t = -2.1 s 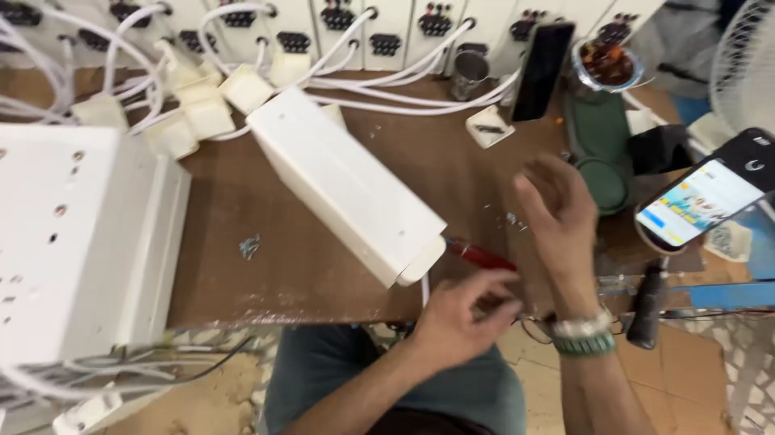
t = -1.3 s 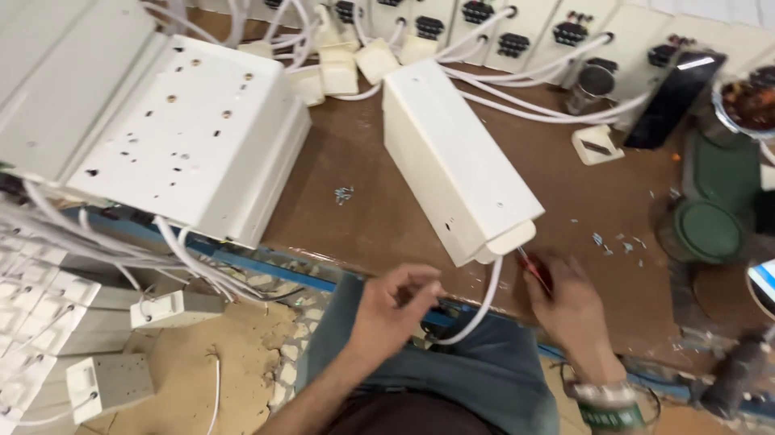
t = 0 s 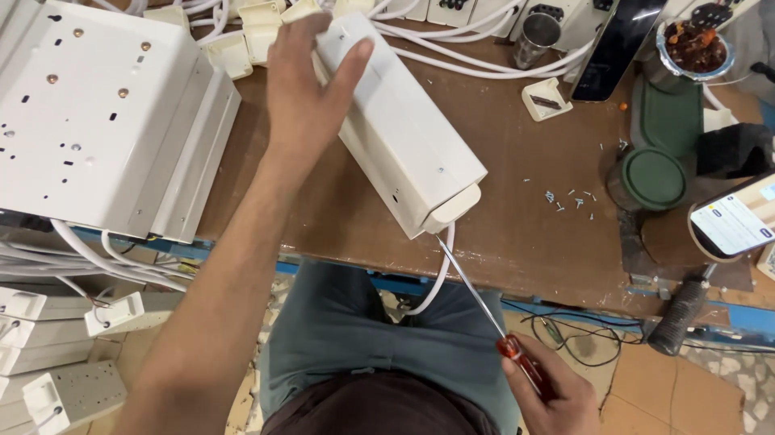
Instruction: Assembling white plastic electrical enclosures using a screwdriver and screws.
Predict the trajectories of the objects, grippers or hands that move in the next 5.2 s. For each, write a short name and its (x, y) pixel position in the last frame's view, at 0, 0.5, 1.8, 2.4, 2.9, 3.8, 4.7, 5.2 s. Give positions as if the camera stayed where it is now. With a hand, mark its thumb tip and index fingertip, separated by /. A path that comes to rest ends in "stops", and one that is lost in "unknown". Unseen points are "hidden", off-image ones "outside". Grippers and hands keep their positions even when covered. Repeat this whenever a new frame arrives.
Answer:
white enclosure with end cap and cable: (397, 124) (393, 135) (393, 131) (393, 132) (393, 137) stops
red-handled screwdriver: (494, 324) (488, 323) (482, 323) (478, 332) (486, 328) (491, 334) (524, 314) (530, 316)
left hand: (364, 50)/(325, 17) (391, 40)/(359, 11) (381, 38)/(349, 19) (379, 41)/(349, 21) (382, 43)/(349, 26) (384, 46)/(356, 13) (386, 45)/(356, 17) (379, 46)/(352, 16)
right hand: (507, 365)/(520, 339) (502, 353)/(517, 329) (502, 347)/(496, 337) (506, 341)/(481, 367) (497, 367)/(496, 358) (508, 357)/(506, 362) (558, 337)/(530, 346) (557, 339)/(535, 353)

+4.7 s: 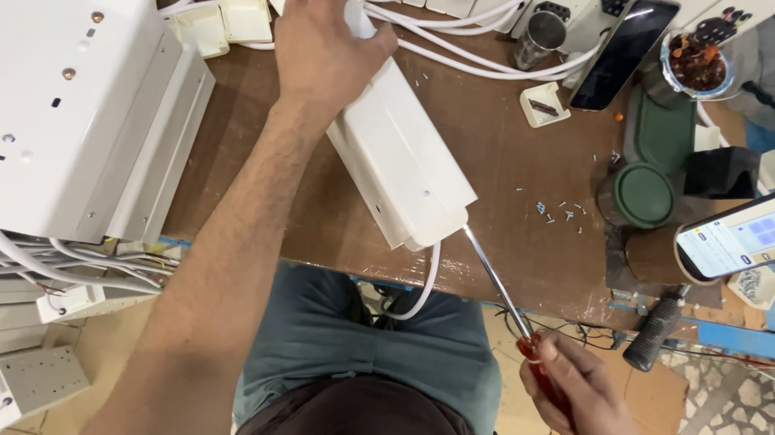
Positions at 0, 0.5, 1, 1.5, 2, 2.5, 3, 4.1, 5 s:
red-handled screwdriver: (518, 324) (523, 324) (526, 317) (516, 326) (519, 323) (511, 319) (518, 257) (521, 242) (478, 347)
left hand: (390, 30)/outside (383, 31)/outside (384, 30)/outside (383, 31)/(354, 0) (380, 29)/outside (369, 34)/outside (367, 28)/outside (380, 29)/outside (387, 24)/(354, 2)
right hand: (553, 350)/(523, 357) (550, 350)/(527, 362) (540, 359)/(547, 342) (538, 355)/(539, 338) (543, 351)/(547, 335) (532, 355)/(537, 338) (527, 287)/(544, 274) (754, 282)/(743, 283) (488, 390)/(503, 362)

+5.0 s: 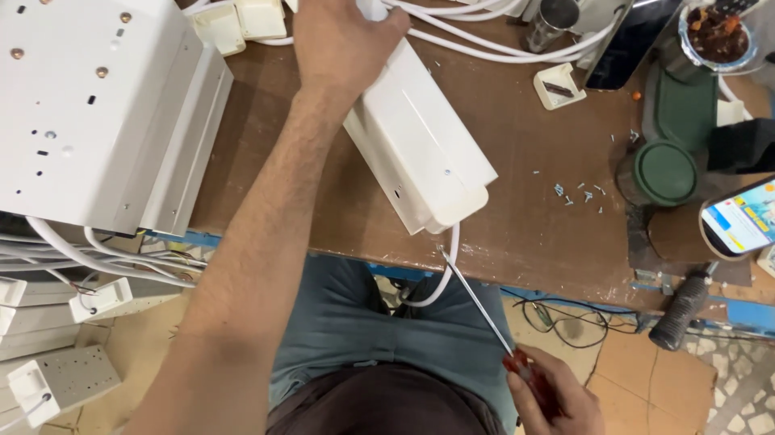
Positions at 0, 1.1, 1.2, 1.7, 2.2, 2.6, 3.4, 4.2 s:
red-handled screwdriver: (500, 337) (486, 323) (485, 318) (490, 320) (492, 318) (494, 314) (546, 217) (546, 217)
left hand: (402, 17)/outside (396, 18)/outside (396, 17)/outside (389, 16)/outside (390, 15)/outside (389, 12)/outside (370, 18)/outside (370, 24)/outside
right hand: (513, 378)/(527, 350) (494, 356)/(509, 331) (493, 352)/(512, 327) (495, 355)/(501, 354) (518, 338)/(504, 353) (527, 333)/(506, 344) (765, 243)/outside outside

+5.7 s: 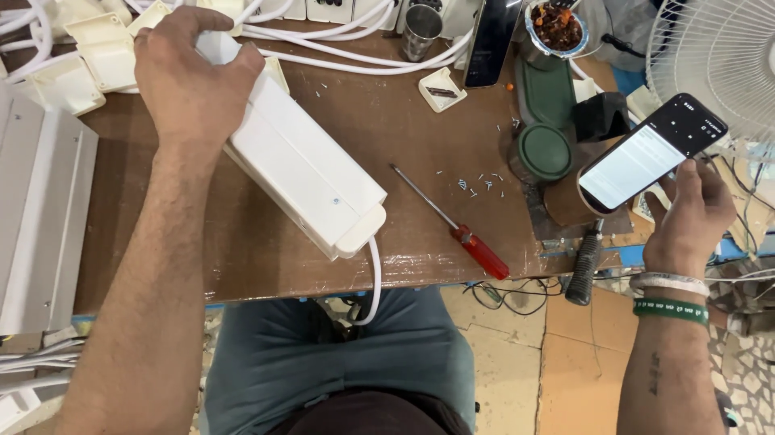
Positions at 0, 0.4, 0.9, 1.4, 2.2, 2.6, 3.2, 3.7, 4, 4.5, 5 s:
red-handled screwdriver: (449, 222) (449, 222) (449, 222) (449, 222) (449, 221) (451, 222) (470, 279) (466, 307) (463, 294) (475, 296) (468, 298)
right hand: (692, 166)/(689, 161) (691, 145)/(691, 147) (698, 175)/(683, 171) (539, 240)/(552, 227) (461, 260)/(477, 228) (461, 260)/(476, 226) (499, 313)/(495, 296) (506, 344)/(503, 324) (481, 326)/(498, 298) (506, 304)/(497, 317) (490, 327)/(499, 305)

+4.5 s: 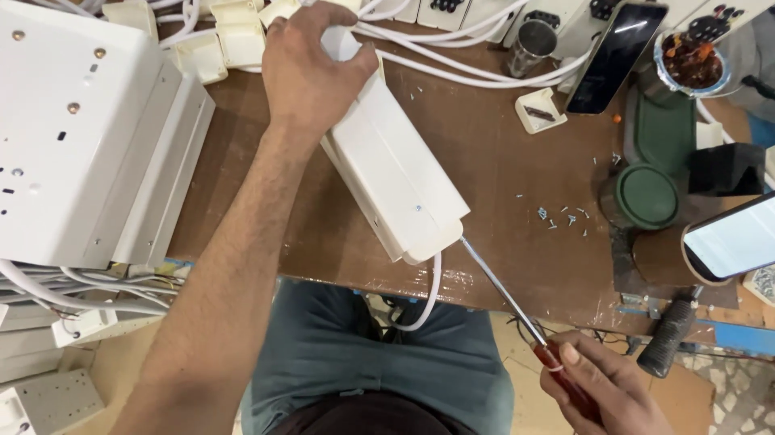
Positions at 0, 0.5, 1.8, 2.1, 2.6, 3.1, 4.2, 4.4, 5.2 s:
red-handled screwdriver: (533, 330) (528, 331) (473, 341) (477, 340) (472, 338) (473, 335) (530, 212) stops
left hand: (363, 54)/(345, 26) (366, 57)/(347, 27) (374, 50)/(327, 30) (370, 51)/(341, 42) (362, 48)/(341, 15) stops
right hand: (568, 346)/(552, 357) (547, 367)/(561, 346) (487, 374)/(499, 357) (497, 365)/(481, 361) (500, 364)/(478, 361) (493, 377)/(492, 356) (438, 231)/(421, 251) (440, 232)/(420, 250) (449, 238)/(432, 259)

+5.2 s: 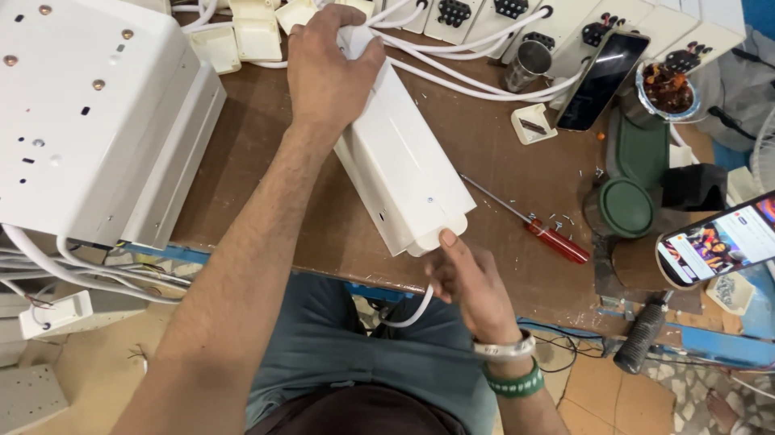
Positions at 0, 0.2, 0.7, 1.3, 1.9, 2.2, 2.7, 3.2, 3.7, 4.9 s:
white enclosure with end cap and cable: (397, 149) (393, 143) (392, 155) (287, 389) outside outside outside outside outside outside
white enclosure with exposed black terminal block: (73, 115) (73, 115) (73, 115) (73, 115) (73, 115) (73, 115) (73, 115) (73, 115) (73, 115) (225, 130)
left hand: (375, 45)/(356, 19) (371, 39)/(347, 12) (302, 37)/(326, 36) outside/(106, 413) outside outside outside outside outside (230, 379)/(255, 322)
right hand: (451, 237)/(432, 258) (431, 248)/(472, 210) (404, 262)/(439, 250) (389, 309)/(377, 290) outside outside (339, 394)/(343, 372) (346, 388)/(352, 368) (301, 360)/(303, 339) (280, 197)/(241, 192)

